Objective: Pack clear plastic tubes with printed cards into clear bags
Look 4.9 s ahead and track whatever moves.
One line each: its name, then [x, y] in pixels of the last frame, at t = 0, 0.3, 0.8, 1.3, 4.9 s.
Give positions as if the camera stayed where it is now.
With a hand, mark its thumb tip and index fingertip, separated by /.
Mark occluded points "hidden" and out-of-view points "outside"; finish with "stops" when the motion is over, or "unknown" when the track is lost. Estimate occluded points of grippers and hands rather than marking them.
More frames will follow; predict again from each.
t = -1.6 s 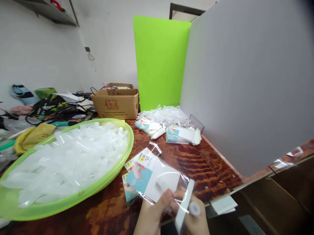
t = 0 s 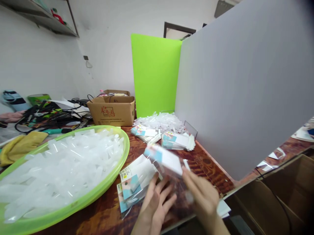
clear bag with printed card: [166, 161] [144, 186] [146, 189] [153, 187] [136, 168]
clear plastic tube: [189, 196] [189, 194] [169, 201] [160, 207] hidden
left hand: [156, 186]/[161, 176] [150, 181]/[145, 170] [158, 188]/[139, 174] [162, 192]/[150, 174] unknown
right hand: [189, 180]/[181, 170] [182, 195]/[186, 188] [172, 210]/[169, 193] [169, 215]/[162, 202] [191, 163]/[189, 168]

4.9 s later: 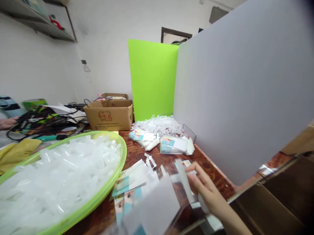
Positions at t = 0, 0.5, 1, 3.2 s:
clear bag with printed card: hidden [194, 186] [194, 186] [176, 219]
clear plastic tube: hidden [190, 215] [148, 223] hidden
right hand: [190, 172]/[188, 177] [207, 225]/[199, 212] outside/[163, 225] outside

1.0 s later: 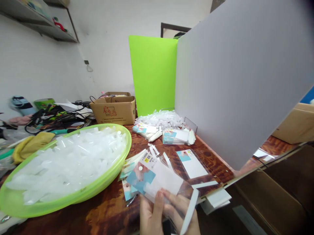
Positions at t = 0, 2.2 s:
clear bag with printed card: [193, 165] [178, 191]
left hand: [159, 188]/[146, 178] [183, 196]/[165, 181]
right hand: [166, 210]/[166, 195] [214, 208]/[209, 203]

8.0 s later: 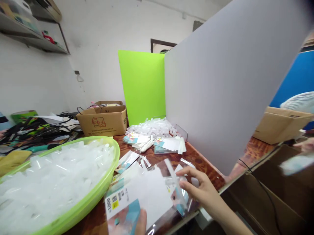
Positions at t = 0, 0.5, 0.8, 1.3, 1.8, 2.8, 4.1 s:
clear bag with printed card: [183, 189] [183, 189] [183, 189] [183, 189] [183, 189] [179, 189] [176, 186]
clear bag with printed card: [142, 202] [155, 207] [163, 198] [152, 209] [130, 195] [133, 198] hidden
clear bag with printed card: hidden hidden hidden hidden [166, 146] [166, 145] [148, 221]
clear plastic tube: [175, 181] [189, 217] [171, 214] [144, 234] hidden hidden hidden
right hand: [178, 180]/[177, 177] [199, 228]/[193, 215] [188, 226]/[181, 207] [166, 234]/[152, 221] [173, 152]/[173, 146] [171, 148]/[174, 147] [208, 199]/[202, 204]

